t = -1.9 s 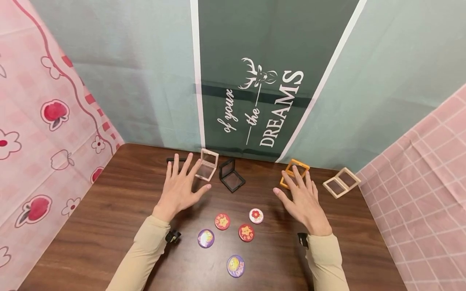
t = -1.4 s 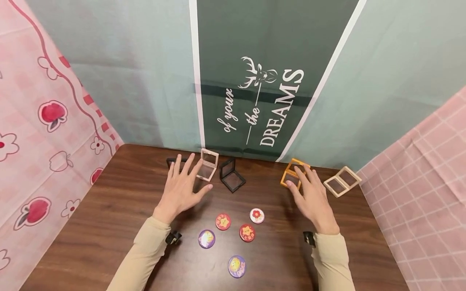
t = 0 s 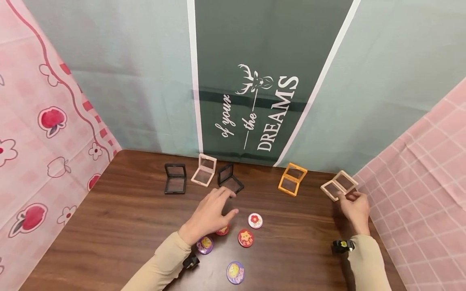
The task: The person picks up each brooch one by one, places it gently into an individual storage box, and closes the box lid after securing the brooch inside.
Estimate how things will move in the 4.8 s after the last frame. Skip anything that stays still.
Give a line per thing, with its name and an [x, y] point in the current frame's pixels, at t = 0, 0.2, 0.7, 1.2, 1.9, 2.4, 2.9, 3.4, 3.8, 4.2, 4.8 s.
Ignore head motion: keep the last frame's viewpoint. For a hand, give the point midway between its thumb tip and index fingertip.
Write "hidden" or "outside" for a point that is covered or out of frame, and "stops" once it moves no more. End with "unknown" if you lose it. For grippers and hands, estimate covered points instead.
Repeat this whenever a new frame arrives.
beige hinged display box: [339, 186] [339, 186] [339, 186] [339, 186] [339, 186] [339, 186] [339, 189] [337, 194] [333, 197] [326, 198] [315, 202]
left hand: [241, 206] [245, 211] [252, 222] [255, 218] [259, 219] [260, 221] [260, 221] [262, 221] [264, 222] [263, 221] [265, 218]
right hand: [355, 194] [357, 194] [354, 195] [355, 194] [355, 194] [355, 195] [355, 196] [352, 200] [348, 204] [341, 204] [330, 207]

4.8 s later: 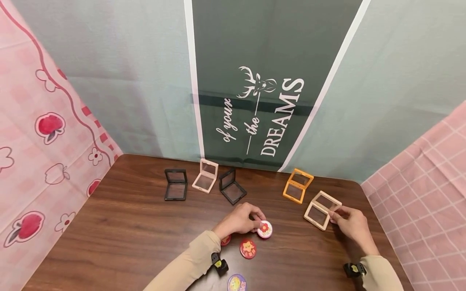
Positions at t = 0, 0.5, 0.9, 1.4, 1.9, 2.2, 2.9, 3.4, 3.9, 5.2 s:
beige hinged display box: [323, 210] [313, 215] [307, 218] [301, 221] [294, 224] [290, 226] [285, 229] [282, 229] [283, 230] [283, 234]
white brooch with red flower: [264, 229] [264, 225] [265, 226] [265, 227] [264, 227] [265, 228] [269, 229] [272, 229] [280, 232] [281, 236]
left hand: [269, 228] [269, 224] [269, 224] [269, 225] [269, 225] [269, 226] [273, 226] [275, 227] [283, 228] [281, 233]
right hand: [338, 216] [328, 220] [322, 222] [316, 226] [310, 229] [306, 231] [302, 231] [300, 222] [303, 222] [302, 228]

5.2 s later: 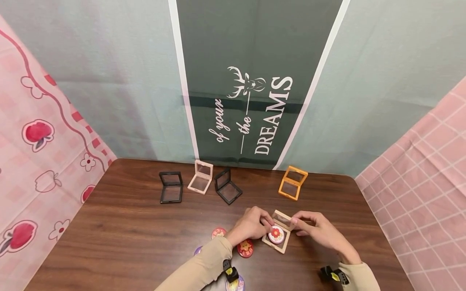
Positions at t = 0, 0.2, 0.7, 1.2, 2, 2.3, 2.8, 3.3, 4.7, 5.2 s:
beige hinged display box: [279, 232] [279, 232] [278, 232] [278, 232] [279, 234] [280, 236] [280, 237] [281, 239] [285, 243] [285, 244]
left hand: [276, 231] [275, 231] [276, 232] [276, 232] [275, 239] [277, 239] [278, 239] [277, 241] [282, 246] [282, 246]
right hand: [297, 225] [296, 225] [297, 225] [297, 226] [297, 228] [297, 233] [296, 239] [295, 248] [294, 263] [294, 265]

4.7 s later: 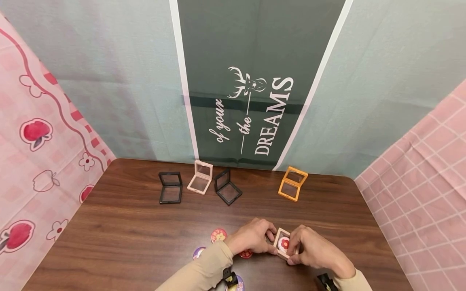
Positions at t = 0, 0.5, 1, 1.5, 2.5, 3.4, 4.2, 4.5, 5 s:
left hand: [282, 247] [282, 247] [282, 248] [281, 248] [267, 242] [253, 248] [253, 250] stops
right hand: [294, 265] [294, 266] [294, 267] [294, 267] [298, 232] [309, 188] [305, 187] stops

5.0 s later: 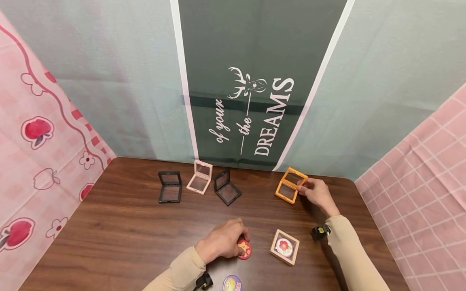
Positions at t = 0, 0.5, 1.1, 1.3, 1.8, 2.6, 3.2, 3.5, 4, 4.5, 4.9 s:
orange hinged display box: [291, 185] [288, 187] [281, 191] [279, 193] [272, 198] [264, 210] [257, 218] [256, 222] [253, 228] [251, 233] [251, 234]
red brooch with yellow star: [243, 249] [242, 247] [242, 245] [240, 244] [237, 241] [235, 238] [232, 233] [231, 232] [231, 233] [236, 232] [241, 234]
left hand: [249, 252] [247, 250] [246, 241] [244, 241] [241, 237] [239, 233] [234, 229] [233, 228] [233, 229] [237, 229] [244, 231]
right hand: [304, 188] [301, 191] [294, 194] [292, 195] [286, 200] [280, 212] [273, 221] [271, 225] [269, 231] stops

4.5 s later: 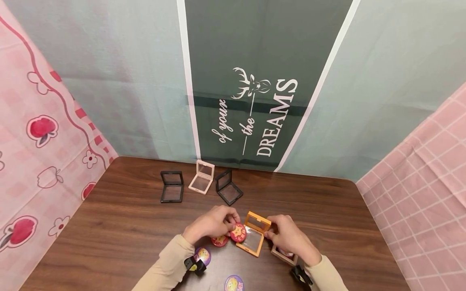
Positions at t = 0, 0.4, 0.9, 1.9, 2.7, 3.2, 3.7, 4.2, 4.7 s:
red brooch with yellow star: [238, 232] [244, 233] [250, 237] stops
left hand: [240, 229] [246, 231] [252, 234] [248, 236] [249, 243] stops
right hand: [269, 235] [269, 234] [269, 234] [269, 224] [269, 222] [268, 225] [263, 233] [258, 242] [256, 246]

